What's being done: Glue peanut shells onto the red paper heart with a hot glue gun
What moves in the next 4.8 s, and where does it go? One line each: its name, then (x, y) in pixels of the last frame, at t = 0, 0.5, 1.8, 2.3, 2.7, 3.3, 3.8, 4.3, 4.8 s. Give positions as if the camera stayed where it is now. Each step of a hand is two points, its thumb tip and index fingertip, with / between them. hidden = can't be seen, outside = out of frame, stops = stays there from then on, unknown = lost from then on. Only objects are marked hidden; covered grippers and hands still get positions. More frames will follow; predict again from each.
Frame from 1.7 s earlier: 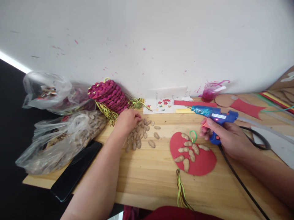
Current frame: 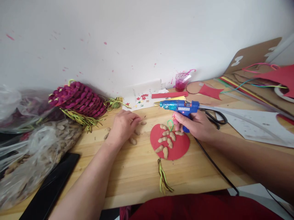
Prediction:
peanut shell: (142, 122) (144, 124) (143, 124) (143, 124) (144, 125) (145, 124) (145, 125) (155, 125) (157, 125)
left hand: (140, 119)/(140, 121) (143, 122)/(143, 123) (143, 125)/(142, 123) (141, 124)/(142, 123) (141, 124)/(144, 123) (143, 123)/(143, 124) (143, 124)/(144, 125) (154, 126)/(153, 127) (155, 126)/(154, 126)

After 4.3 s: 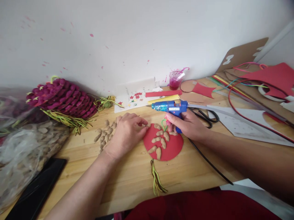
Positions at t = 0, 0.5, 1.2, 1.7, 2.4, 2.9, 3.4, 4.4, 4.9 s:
blue hot glue gun: (171, 108) (171, 108) (171, 108) (171, 108) (173, 107) (184, 110) (183, 112) stops
peanut shell: (148, 125) (150, 125) (151, 125) (151, 124) (151, 124) (146, 113) (143, 110) stops
left hand: (147, 126)/(146, 127) (149, 126)/(148, 126) (148, 123)/(146, 124) (150, 126)/(150, 125) (150, 124)/(150, 125) (146, 113)/(144, 119) (142, 110)/(140, 117) stops
right hand: (165, 115)/(169, 124) (165, 115)/(168, 124) (165, 115)/(168, 124) (165, 114)/(168, 123) (167, 114)/(168, 122) (177, 118)/(173, 127) (175, 122)/(178, 131) (173, 122)/(174, 129) (174, 122)/(175, 130)

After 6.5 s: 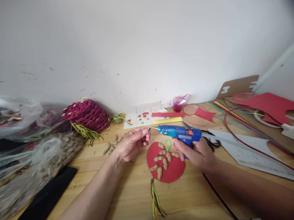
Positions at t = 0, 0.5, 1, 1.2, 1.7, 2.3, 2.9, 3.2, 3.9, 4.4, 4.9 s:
blue hot glue gun: (182, 134) (182, 134) (181, 134) (181, 134) (183, 135) (181, 139) (178, 139) (178, 139) (176, 139) (177, 129) (175, 130)
peanut shell: (149, 131) (149, 131) (148, 131) (149, 131) (147, 128) (149, 129) (148, 129) (148, 129) (146, 128) (156, 142) (154, 143)
left hand: (148, 130)/(147, 134) (148, 130)/(147, 134) (147, 131)/(146, 134) (147, 130)/(146, 134) (146, 129)/(144, 132) (148, 130)/(146, 131) (147, 130)/(146, 132) (147, 130)/(144, 133) (146, 129)/(144, 132) (156, 143)/(154, 141) (154, 145)/(155, 144)
right hand: (175, 141)/(178, 149) (174, 141)/(178, 149) (175, 141)/(177, 149) (174, 140)/(176, 147) (174, 143)/(177, 150) (172, 145)/(178, 157) (173, 146)/(178, 156) (173, 146)/(178, 155) (171, 148)/(176, 153) (171, 134)/(173, 143) (169, 135)/(171, 144)

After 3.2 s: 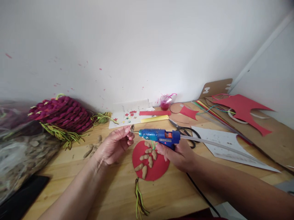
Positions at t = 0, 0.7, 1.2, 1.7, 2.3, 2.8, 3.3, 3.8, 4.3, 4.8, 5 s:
blue hot glue gun: (162, 137) (161, 137) (162, 127) (160, 128) stops
peanut shell: (132, 128) (131, 127) (142, 141) stops
left hand: (131, 129)/(129, 132) (130, 128)/(129, 131) (141, 142)/(140, 140) (140, 143)/(142, 142) (141, 142)/(143, 143) (142, 142)/(143, 144) (141, 142)/(143, 144) (140, 145)/(141, 141) (141, 143)/(143, 140) (141, 143)/(143, 139) (139, 142)/(140, 139)
right hand: (157, 144)/(161, 153) (155, 146)/(160, 151) (156, 132)/(158, 141) (154, 133)/(156, 142) stops

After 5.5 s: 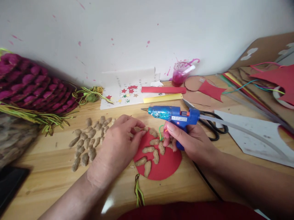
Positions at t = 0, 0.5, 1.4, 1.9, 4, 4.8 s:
blue hot glue gun: (176, 116) (175, 116) (175, 115) (176, 114) (230, 148) hidden
left hand: (142, 130)/(144, 129) (141, 129)/(145, 131) (140, 126)/(142, 126) (140, 137)/(147, 138) unknown
right hand: (166, 124)/(166, 134) (166, 124)/(165, 134) (167, 123)/(167, 133) (166, 124)/(167, 134) (222, 167)/(208, 165) unknown

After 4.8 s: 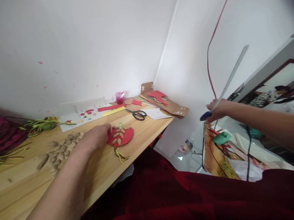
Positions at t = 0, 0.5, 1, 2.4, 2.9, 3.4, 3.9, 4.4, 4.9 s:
left hand: (105, 138)/(108, 136) (108, 136)/(108, 136) (108, 138)/(108, 137) (111, 134)/(113, 135) (107, 133)/(112, 134) (106, 135)/(111, 133) (107, 134)/(110, 133) stops

